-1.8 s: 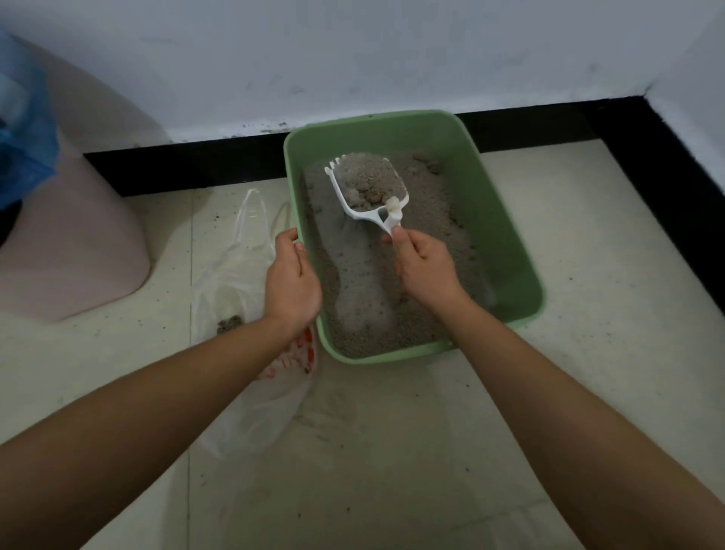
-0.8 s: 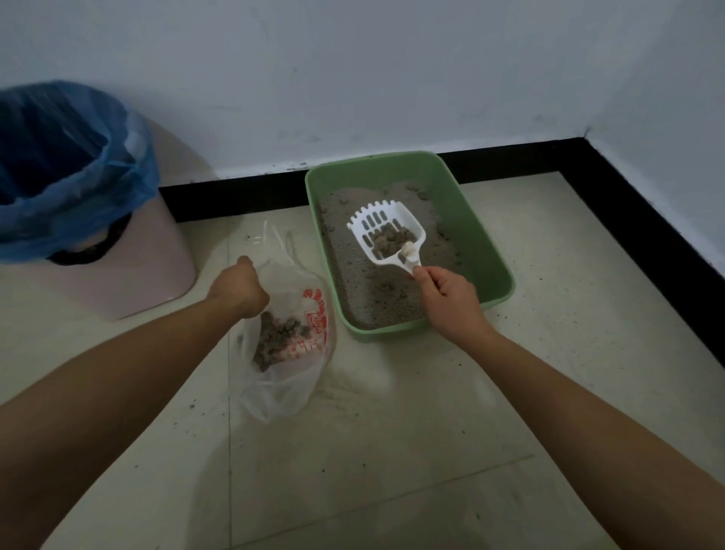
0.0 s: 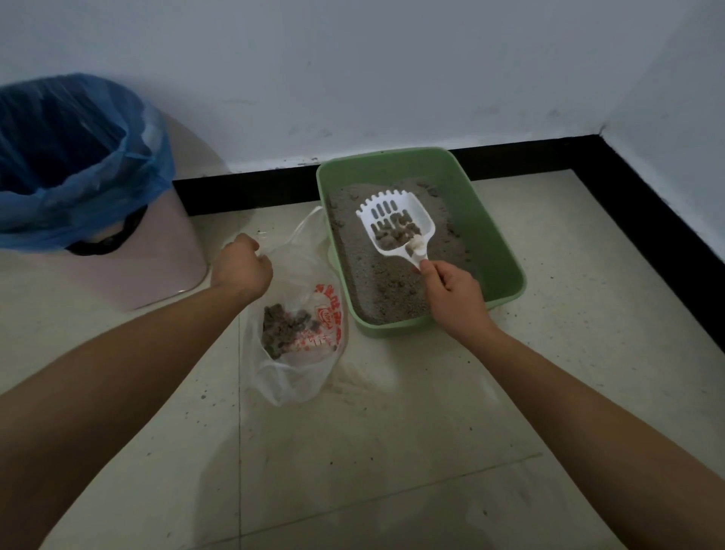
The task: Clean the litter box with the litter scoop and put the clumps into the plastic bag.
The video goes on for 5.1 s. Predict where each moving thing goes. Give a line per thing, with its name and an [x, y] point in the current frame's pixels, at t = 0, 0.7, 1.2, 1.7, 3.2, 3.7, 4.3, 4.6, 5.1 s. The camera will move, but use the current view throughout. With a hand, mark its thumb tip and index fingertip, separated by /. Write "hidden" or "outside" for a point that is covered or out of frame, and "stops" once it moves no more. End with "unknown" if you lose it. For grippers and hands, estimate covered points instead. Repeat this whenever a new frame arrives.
white litter scoop: [400, 228] [317, 275] [331, 250] [400, 210] [437, 220] [377, 252] [446, 231] [478, 260] [450, 286]
translucent plastic bag with red print: [294, 318] [294, 317] [294, 310] [311, 275] stops
left hand: [260, 253]/[250, 243] [245, 252]/[245, 256] [255, 236]/[258, 243] [331, 216]/[319, 220] [327, 224]/[333, 236] [323, 244]/[337, 255] [335, 251]/[331, 249] stops
right hand: [424, 262]/[418, 282] [355, 307]/[350, 274] [390, 280]/[379, 259] [437, 226]/[427, 208] [458, 213]/[471, 223] [406, 250]/[405, 258] [470, 230]/[478, 230] [490, 249]/[509, 249] [471, 281]/[486, 287]

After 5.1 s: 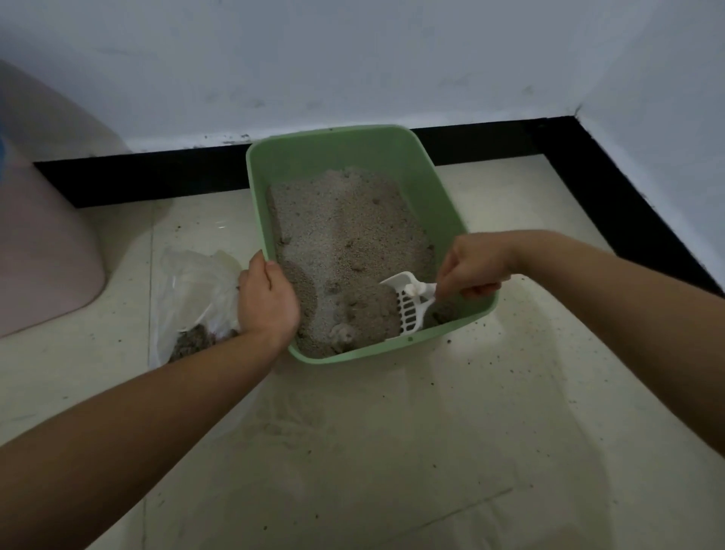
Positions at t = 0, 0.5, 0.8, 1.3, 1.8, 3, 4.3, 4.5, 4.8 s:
white litter scoop: [410, 301] [368, 304] [351, 313] [356, 272] [351, 245] [340, 238] [309, 285] [251, 308] [244, 278]
translucent plastic bag with red print: [201, 321] [201, 321] [201, 321] [201, 321] [201, 321] [202, 360] [201, 337] [199, 336] [207, 332]
left hand: [266, 261]/[264, 252] [267, 258]/[265, 249] [265, 262]/[256, 248] [255, 260]/[275, 271] [230, 258]/[228, 240] [177, 242]/[169, 240] [146, 217]/[153, 260] [152, 219]/[164, 259] [151, 217]/[163, 256]
right hand: [434, 296]/[452, 302] [370, 302]/[400, 297] [363, 305]/[384, 313] [379, 275]/[394, 295] [377, 257]/[399, 292] [370, 253]/[389, 286] [339, 273]/[377, 299] [272, 283]/[308, 284] [290, 258]/[298, 251]

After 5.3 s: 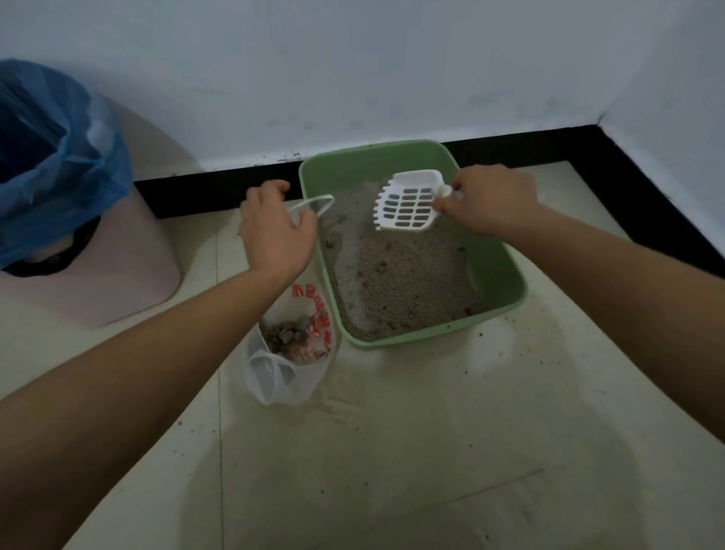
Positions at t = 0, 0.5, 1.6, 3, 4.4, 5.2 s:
white litter scoop: [412, 202] [384, 172] [391, 201] [410, 303] [395, 251] [417, 248]
translucent plastic bag with red print: [291, 323] [275, 311] stops
left hand: [304, 207]/[285, 184] [315, 241]/[309, 215] [311, 237]/[308, 221] [334, 289]/[318, 279] [331, 298]/[327, 279] [335, 303]/[322, 279]
right hand: [433, 193]/[459, 204] [415, 180]/[430, 175] [419, 196]/[419, 178] [418, 292]/[432, 302] [427, 261]/[426, 250] [452, 256]/[449, 256]

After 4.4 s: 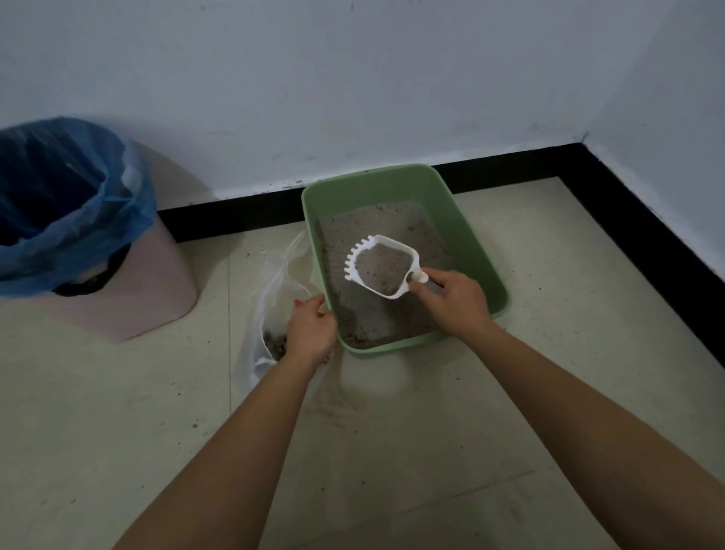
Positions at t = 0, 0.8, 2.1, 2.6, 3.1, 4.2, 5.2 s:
white litter scoop: [385, 268] [404, 264] [333, 258] [369, 317] [431, 274] [393, 306] [390, 251]
translucent plastic bag with red print: [278, 323] [278, 323] [292, 332] [274, 329] [280, 323] stops
left hand: [329, 311]/[326, 294] [333, 316]/[321, 294] [255, 300]/[235, 284] [318, 289]/[309, 284] [325, 294]/[327, 304] [326, 292]/[318, 282] [322, 291]/[326, 284]
right hand: [413, 276]/[414, 266] [435, 271]/[434, 270] [364, 263]/[370, 244] [391, 305]/[393, 295] [448, 263]/[452, 251] [403, 296]/[408, 298] [418, 264]/[421, 256]

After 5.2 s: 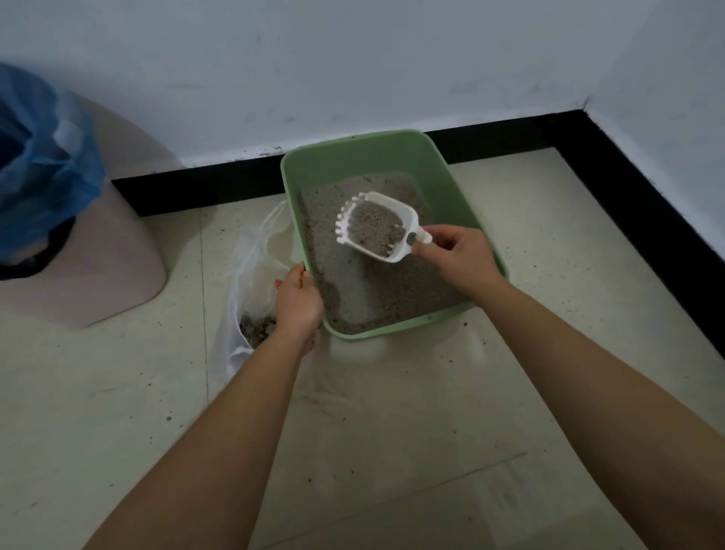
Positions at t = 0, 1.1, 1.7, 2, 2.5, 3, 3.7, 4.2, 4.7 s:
white litter scoop: [381, 227] [319, 236] [388, 194] [420, 203] [384, 169] [368, 198] [392, 225] [384, 290] [376, 200]
translucent plastic bag with red print: [256, 306] [273, 312] [284, 319] [250, 296] stops
left hand: [306, 271]/[310, 263] [218, 271]/[205, 259] [255, 247]/[242, 231] [317, 249]/[289, 232] [312, 250]/[291, 228] [308, 245]/[290, 229] stops
right hand: [412, 240]/[414, 232] [352, 238]/[362, 223] [419, 195]/[435, 196] [445, 216]/[455, 212] [408, 186]/[414, 173] [398, 196]/[389, 174] [404, 222]/[421, 208] [403, 279]/[405, 267] [397, 210]/[409, 202]

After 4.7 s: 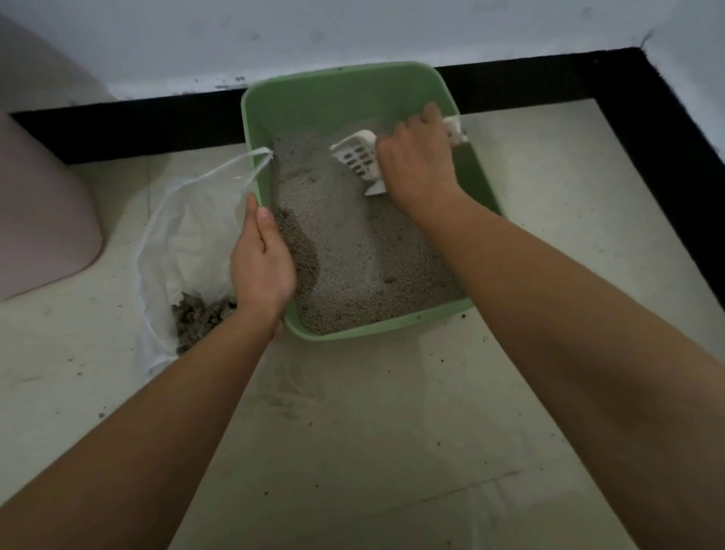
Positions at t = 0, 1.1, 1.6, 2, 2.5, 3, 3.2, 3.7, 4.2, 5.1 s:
white litter scoop: [364, 158] [308, 122] [363, 222] [365, 266] [339, 172] [366, 147] [316, 185] [393, 228] [351, 258] [347, 290]
left hand: [262, 210]/[248, 191] [244, 213]/[283, 242] [243, 212]/[273, 221] [244, 211]/[275, 237] [245, 209]/[277, 229] [246, 211]/[277, 227] [246, 212]/[278, 226] [239, 216]/[276, 223] stops
right hand: [390, 171]/[406, 161] [354, 138]/[350, 110] [410, 204]/[377, 179] [396, 253]/[375, 229] [379, 185]/[371, 150] [405, 164]/[401, 123] [352, 191]/[333, 151] [413, 216]/[404, 194] [362, 254]/[366, 243] [366, 279]/[361, 273]

